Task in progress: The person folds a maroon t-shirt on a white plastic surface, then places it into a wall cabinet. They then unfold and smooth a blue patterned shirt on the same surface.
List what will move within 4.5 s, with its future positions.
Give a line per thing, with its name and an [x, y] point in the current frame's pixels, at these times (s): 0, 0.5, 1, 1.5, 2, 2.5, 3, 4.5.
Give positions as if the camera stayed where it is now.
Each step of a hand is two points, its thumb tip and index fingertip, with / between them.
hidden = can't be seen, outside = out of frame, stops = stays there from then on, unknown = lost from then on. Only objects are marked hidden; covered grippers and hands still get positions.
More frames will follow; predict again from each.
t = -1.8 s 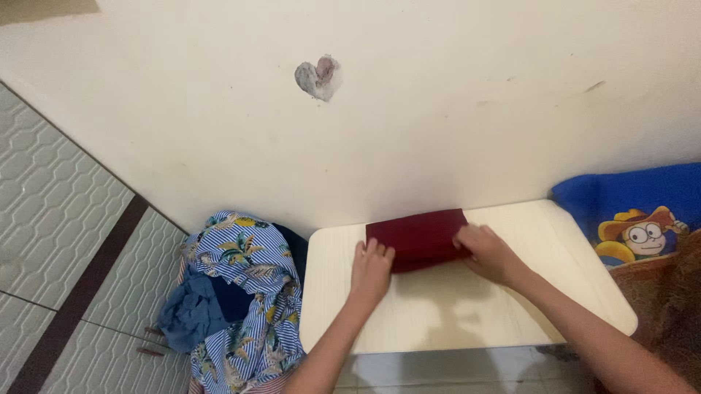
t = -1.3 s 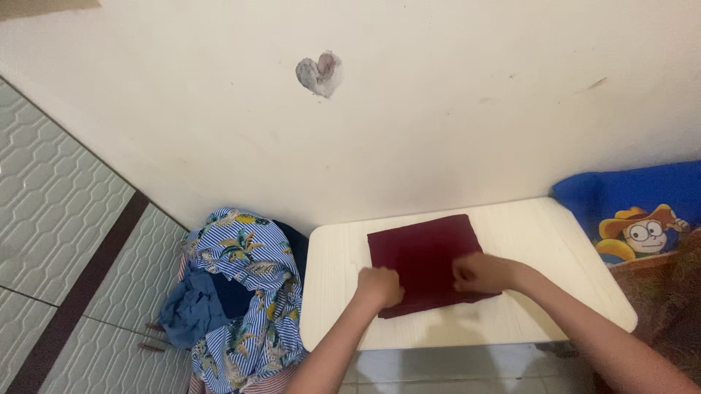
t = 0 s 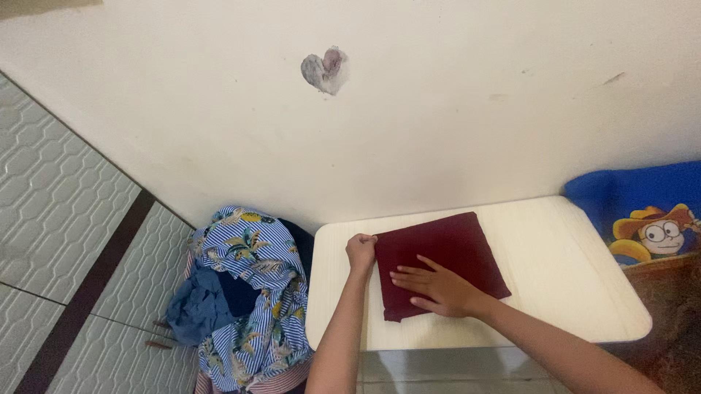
left hand: [375, 237]/[375, 241] [378, 236]/[375, 242] [379, 235]/[377, 242] [378, 236]/[376, 242] [379, 239]/[373, 241] [428, 257]/[426, 234] [436, 272]/[423, 243] [434, 285]/[407, 259]
right hand: [408, 300]/[393, 279] [386, 295]/[377, 270] [403, 316]/[391, 307] [402, 310]/[391, 302] [395, 334]/[382, 324] [442, 265]/[447, 237] [446, 248]/[451, 224] [449, 268]/[458, 240]

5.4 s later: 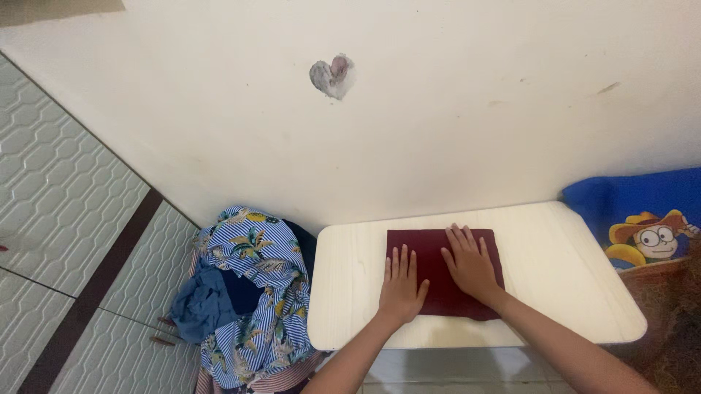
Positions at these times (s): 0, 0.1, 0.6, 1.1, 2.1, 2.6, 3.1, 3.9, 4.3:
maroon t-shirt: [442, 274] [442, 273] [441, 272] [436, 275] [414, 281] [397, 283] [396, 277] [243, 244] [120, 290]
left hand: [427, 280]/[410, 252] [430, 282]/[413, 252] [413, 263]/[384, 243] [400, 254]/[391, 256] [390, 253]/[390, 235] [379, 254]/[357, 235] [350, 290]/[338, 283] [188, 282]/[184, 266] outside
right hand: [444, 250]/[449, 228] [443, 258]/[448, 233] [455, 258]/[466, 232] [461, 247]/[471, 227] [406, 243]/[414, 224] [398, 245]/[416, 237] [397, 237]/[397, 234] [251, 183]/[254, 179] [124, 193]/[129, 182]

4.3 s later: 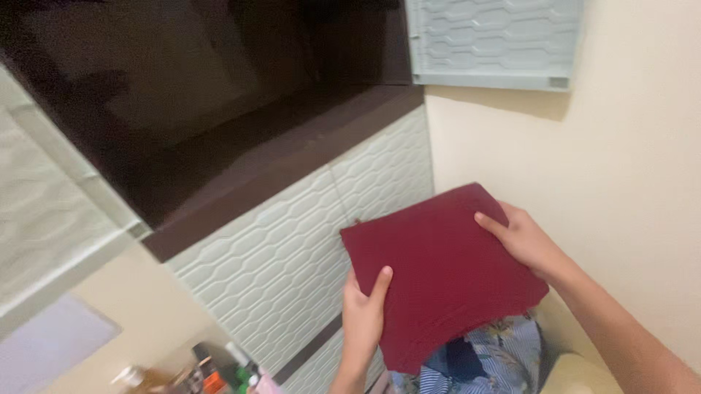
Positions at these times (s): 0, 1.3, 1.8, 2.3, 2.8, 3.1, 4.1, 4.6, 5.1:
maroon t-shirt: [444, 274] [234, 195] [203, 185] [162, 149] [131, 153] [129, 156] [189, 146] stops
left hand: [387, 269]/[381, 256] [237, 197]/[205, 172] [199, 198]/[181, 182] [155, 173]/[144, 151] [140, 187]/[133, 170] [142, 188]/[113, 161] [256, 218]/[220, 201] [285, 212]/[260, 191] [432, 253]/[425, 241]
right hand: [476, 215]/[471, 209] [244, 202]/[227, 175] [209, 196]/[198, 180] [162, 167]/[157, 152] [138, 172]/[133, 156] [139, 174]/[134, 158] [268, 195]/[262, 180] [331, 197]/[317, 171] [454, 259]/[454, 231]

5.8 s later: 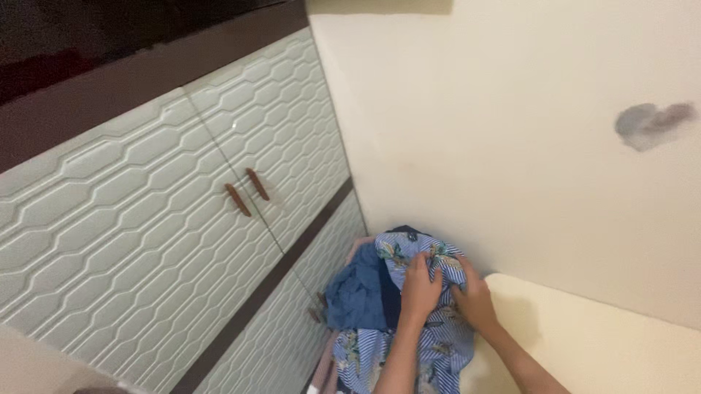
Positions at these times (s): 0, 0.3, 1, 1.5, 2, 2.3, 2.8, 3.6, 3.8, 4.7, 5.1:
blue striped floral shirt: [422, 312] [467, 340] outside [596, 376] [631, 386] outside outside outside outside outside outside
left hand: [438, 269]/[429, 256] [497, 281]/[491, 270] outside/[586, 387] [604, 385]/[608, 360] outside/[617, 377] outside/[608, 391] outside [604, 390]/[591, 347] [601, 393]/[587, 351] [651, 375]/[655, 365] outside/[647, 392]
right hand: [454, 286]/[459, 253] [517, 301]/[518, 270] outside outside outside outside outside outside outside outside outside/[535, 387]

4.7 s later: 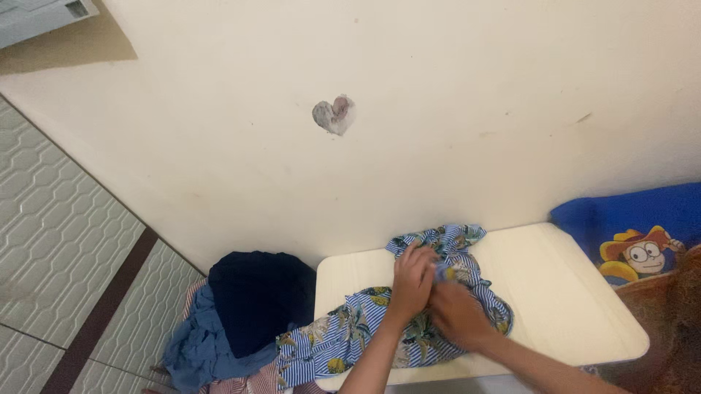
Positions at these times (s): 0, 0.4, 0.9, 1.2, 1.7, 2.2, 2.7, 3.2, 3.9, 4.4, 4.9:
blue striped floral shirt: [414, 312] [418, 307] [412, 302] [417, 303] [429, 302] [438, 291] [443, 271] [445, 267] [444, 277] [447, 294] [451, 292]
left hand: [434, 266]/[436, 258] [454, 283]/[451, 275] [409, 281]/[404, 269] [411, 282]/[407, 269] [409, 283]/[405, 269] [401, 283]/[399, 269] [416, 285]/[402, 270] [396, 296]/[399, 280] [405, 276]/[403, 285] [411, 290]/[411, 264] [353, 275]/[350, 263]
right hand: [435, 317]/[425, 300] [391, 347]/[387, 319] [449, 334]/[429, 329] [425, 350]/[407, 331] [452, 326]/[464, 318] [447, 335]/[430, 311] [468, 282]/[466, 262] [479, 283]/[468, 256] [464, 259]/[463, 266] [430, 303]/[435, 275] [459, 277]/[461, 251]

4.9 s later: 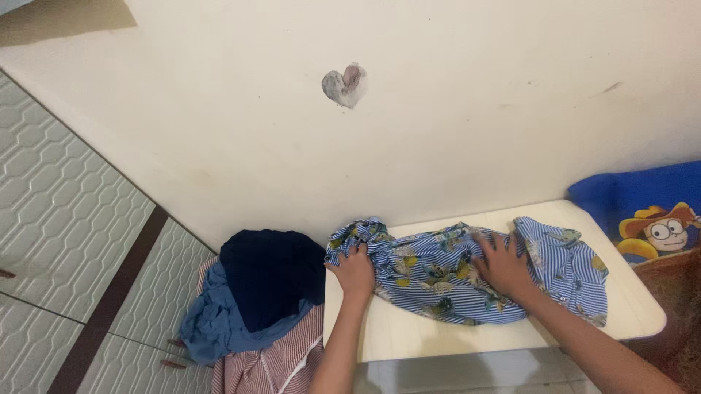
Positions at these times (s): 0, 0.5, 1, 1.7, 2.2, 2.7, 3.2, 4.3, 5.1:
blue striped floral shirt: [466, 276] [469, 274] [471, 276] [472, 274] [469, 283] [469, 281] [473, 278] [467, 283] [453, 287]
left hand: [365, 257]/[362, 245] [421, 243]/[415, 236] [413, 263]/[405, 267] [401, 284]/[395, 273] [407, 273]/[412, 258] [380, 258]/[370, 240] [367, 278]/[352, 276] [362, 290]/[358, 282] [370, 273]/[359, 252]
right hand: [474, 261]/[477, 234] [437, 261]/[435, 236] [448, 240]/[465, 223] [421, 268]/[428, 253] [423, 302]/[420, 281] [416, 285]/[413, 259] [409, 265]/[411, 246] [410, 316]/[395, 310] [430, 274]/[439, 244]

